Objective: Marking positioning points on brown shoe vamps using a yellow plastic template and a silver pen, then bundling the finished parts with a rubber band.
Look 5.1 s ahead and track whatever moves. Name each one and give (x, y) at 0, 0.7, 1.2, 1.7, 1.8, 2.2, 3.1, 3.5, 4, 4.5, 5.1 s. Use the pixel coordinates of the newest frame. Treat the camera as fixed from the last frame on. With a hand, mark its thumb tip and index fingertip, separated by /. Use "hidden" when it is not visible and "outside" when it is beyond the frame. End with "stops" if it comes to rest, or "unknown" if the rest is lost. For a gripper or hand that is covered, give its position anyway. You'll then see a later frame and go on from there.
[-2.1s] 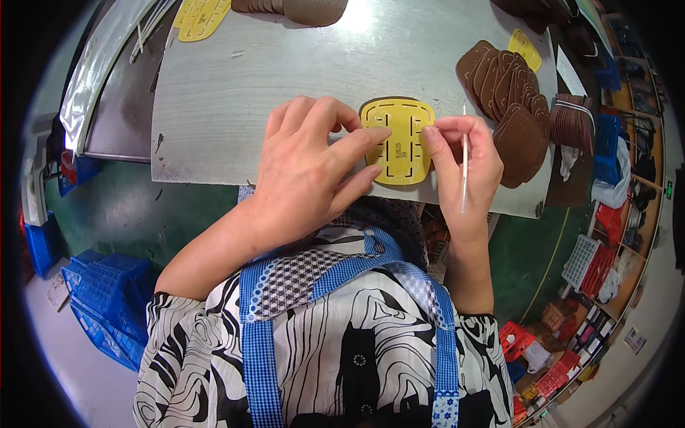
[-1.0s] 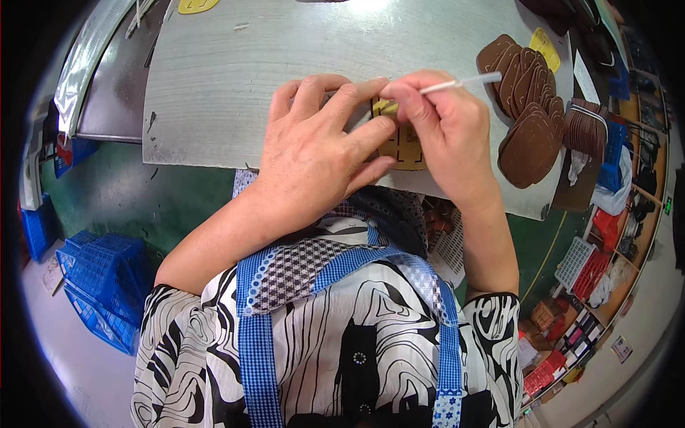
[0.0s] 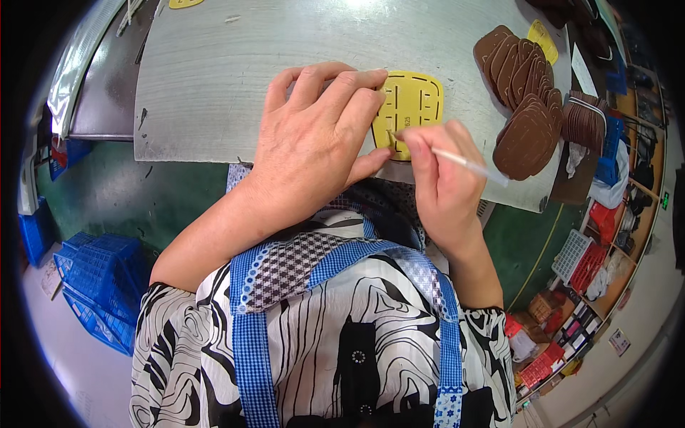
yellow slotted plastic template: (408, 113) (409, 115) (403, 116) (405, 115) (406, 115) (406, 115) (552, 134) (411, 127) (404, 126) (402, 128) (406, 122)
thin silver marking pen: (449, 156) (467, 170) (489, 133) (474, 175) (470, 183) (487, 116) (575, 180) (474, 141) (457, 135) (449, 98) (504, 143)
brown shoe vamp: hidden hidden hidden hidden hidden hidden (526, 135) (542, 136) stops
brown shoe vamp: hidden hidden hidden hidden hidden hidden outside (403, 121) hidden hidden hidden
left hand: (379, 149)/(375, 96) (377, 148)/(380, 97) (369, 146)/(408, 112) (372, 145)/(408, 112) (373, 145)/(407, 112) (374, 145)/(410, 112) (313, 59)/outside (359, 153)/(385, 125) (369, 160)/(388, 118) (368, 159)/(385, 121) (368, 154)/(383, 109)
right hand: (407, 135)/(406, 142) (423, 152)/(423, 158) (451, 108)/(439, 115) (436, 154)/(432, 157) (435, 156)/(428, 160) (450, 95)/(443, 100) (574, 144)/(577, 147) (447, 102)/(452, 97) (432, 100)/(447, 93) (403, 92)/(398, 94) (472, 116)/(453, 118)

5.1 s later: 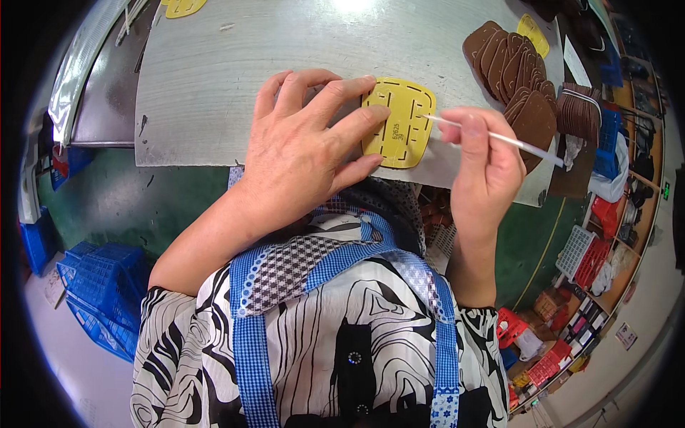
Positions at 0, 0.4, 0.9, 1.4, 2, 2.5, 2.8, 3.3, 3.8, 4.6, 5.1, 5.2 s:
yellow slotted plastic template: (398, 122) (396, 120) (398, 120) (397, 122) (396, 119) (404, 130) (535, 114) (413, 132) (404, 129) stops
thin silver marking pen: (496, 137) (439, 146) (446, 133) (474, 116) (478, 120) (463, 147) (555, 162) (482, 150) (466, 142) (463, 92) (450, 113) (451, 114)
brown shoe vamp: hidden hidden hidden hidden hidden outside outside (392, 129) (397, 129) hidden hidden hidden
left hand: (362, 155)/(375, 110) (365, 157)/(367, 106) (367, 156)/(369, 105) (361, 155)/(394, 115) (358, 149)/(393, 111) (378, 147)/(407, 85) (312, 44)/outside (353, 160)/(376, 125) (368, 167)/(389, 120) (364, 163)/(381, 129) (367, 161)/(375, 113) (370, 162)/(375, 111)
right hand: (463, 112)/(445, 115) (397, 127)/(401, 130) (405, 117)/(406, 123) (444, 98)/(433, 104) (448, 101)/(437, 107) (450, 117)/(454, 102) (552, 127)/(547, 133) (445, 119)/(455, 106) (433, 115)/(446, 104) (429, 80)/(418, 90) (414, 97)/(408, 103) (405, 95)/(403, 101)

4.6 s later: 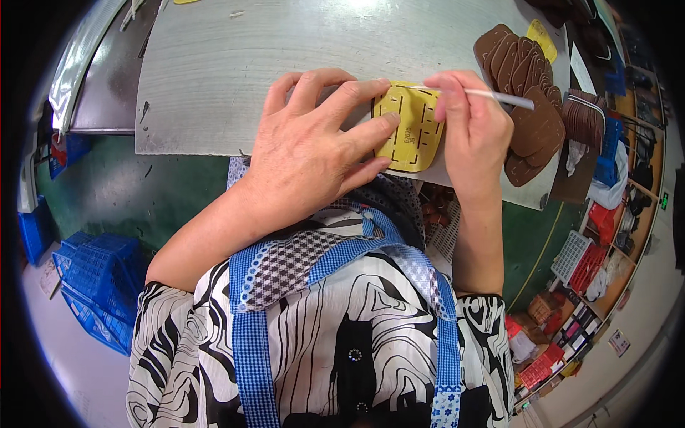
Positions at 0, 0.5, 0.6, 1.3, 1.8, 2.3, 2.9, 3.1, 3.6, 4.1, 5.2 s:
yellow slotted plastic template: (409, 125) (407, 126) (406, 125) (408, 123) (409, 123) (406, 122) (404, 123) (403, 124) (395, 121) (554, 133) (399, 115)
thin silver marking pen: (473, 92) (460, 112) (460, 113) (470, 152) (461, 175) (463, 188) (490, 157) (486, 128) (478, 148) (575, 182) (469, 116)
left hand: (370, 158)/(388, 124) (373, 156)/(383, 108) (376, 158)/(383, 105) (372, 157)/(379, 105) (371, 154)/(379, 104) (366, 153)/(402, 117) unknown
right hand: (440, 78)/(427, 87) (425, 94)/(417, 100) (416, 91)/(412, 97) (421, 137)/(417, 141) (427, 155)/(423, 165) (429, 160)/(425, 164) (454, 127)/(441, 130) (453, 107)/(444, 112) (449, 112)/(447, 101) (573, 145)/(572, 143) (442, 91)/(460, 74)

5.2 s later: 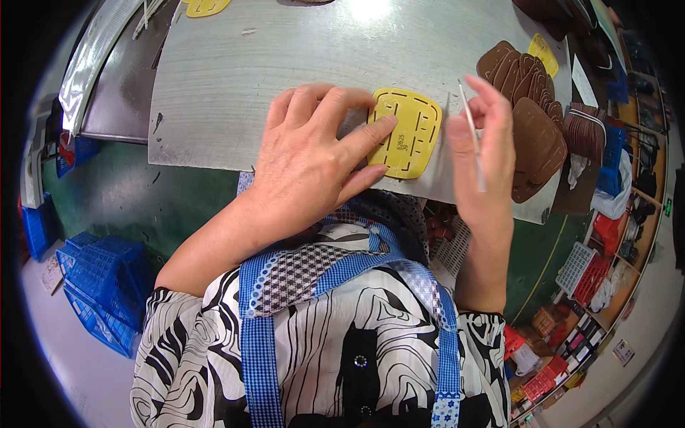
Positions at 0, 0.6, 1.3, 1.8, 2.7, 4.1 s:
yellow slotted plastic template: (405, 133) (405, 132) (407, 130) (409, 131) (407, 131) (438, 147)
thin silver marking pen: (471, 134) (491, 153) (446, 174) (451, 182) (500, 154) (509, 165)
left hand: (371, 166)/(391, 123) (373, 164)/(391, 127) (374, 162)/(380, 111) (378, 163)/(381, 110) (370, 161)/(406, 127) (367, 184)/(390, 145)
right hand: (445, 109)/(463, 93) (464, 132)/(453, 137) (406, 155)/(405, 160) (412, 162)/(412, 172) (458, 132)/(443, 137) (473, 131)/(481, 121)

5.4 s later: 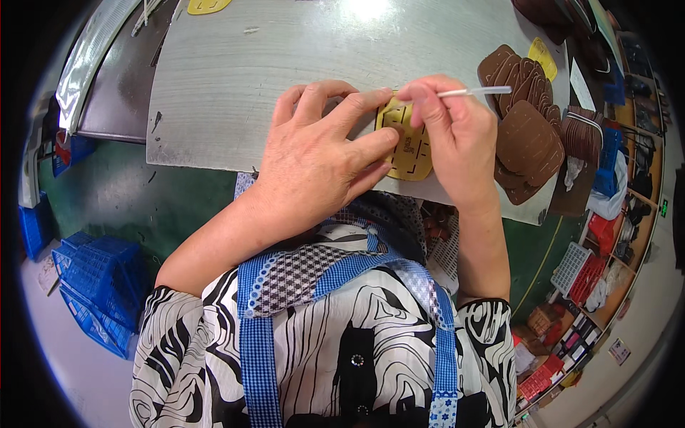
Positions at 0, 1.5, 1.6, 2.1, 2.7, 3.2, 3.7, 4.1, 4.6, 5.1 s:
yellow slotted plastic template: (408, 137) (411, 132) (410, 133) (409, 133) (407, 132) (467, 126) (451, 139) (399, 132) stops
thin silver marking pen: (453, 93) (450, 192) (468, 179) (462, 205) (473, 188) (519, 158) (518, 154) (463, 136) (489, 133) (486, 170)
brown shoe vamp: hidden hidden hidden hidden hidden (464, 129) (516, 129) stops
brown shoe vamp: hidden hidden hidden hidden hidden outside (392, 124) (395, 130) hidden hidden
left hand: (371, 163)/(393, 133) (377, 163)/(381, 115) (377, 163)/(383, 114) (373, 163)/(406, 127) (369, 160)/(402, 126) (370, 99)/(395, 33) (359, 194)/(388, 143) (361, 157)/(390, 120) (365, 163)/(385, 122) (363, 162)/(382, 119)
right hand: (414, 86)/(407, 96) (416, 170)/(411, 179) (431, 166)/(423, 176) (427, 181)/(425, 186) (444, 160)/(434, 168) (495, 123)/(507, 124) (492, 119)/(494, 115) (431, 103)/(439, 105) (470, 105)/(475, 76) (516, 156)/(471, 111)

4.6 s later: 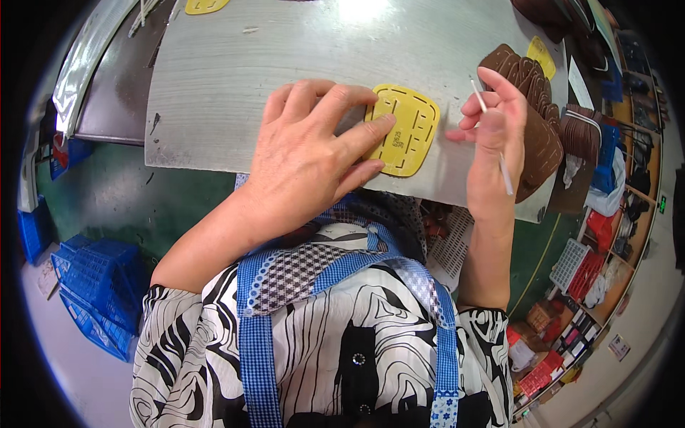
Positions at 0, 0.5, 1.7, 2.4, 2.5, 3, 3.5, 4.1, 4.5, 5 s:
yellow slotted plastic template: (401, 129) (401, 130) (405, 129) (405, 130) (404, 127) (405, 131) (404, 131) (407, 132) (540, 137) (401, 133)
thin silver marking pen: (491, 134) (488, 170) (477, 121) (465, 116) (460, 141) (482, 130) (493, 144) (485, 148) (570, 176) (468, 139)
brown shoe vamp: hidden hidden hidden hidden hidden hidden hidden hidden outside (391, 129)
left hand: (368, 163)/(387, 121) (365, 161)/(384, 119) (373, 158)/(379, 117) (376, 162)/(378, 115) (375, 160)/(377, 112) (372, 164)/(396, 119) (368, 160)/(398, 123) (374, 140)/(403, 82) (313, 71)/(315, 8) (355, 162)/(374, 128)
right hand: (473, 105)/(477, 76) (518, 157)/(473, 112) (442, 102)/(430, 108) (430, 96)/(422, 105) (418, 123)/(413, 133) (459, 107)/(444, 111) (464, 124)/(445, 124) (464, 120)/(463, 101) (567, 146)/(572, 146) (434, 106)/(436, 98)

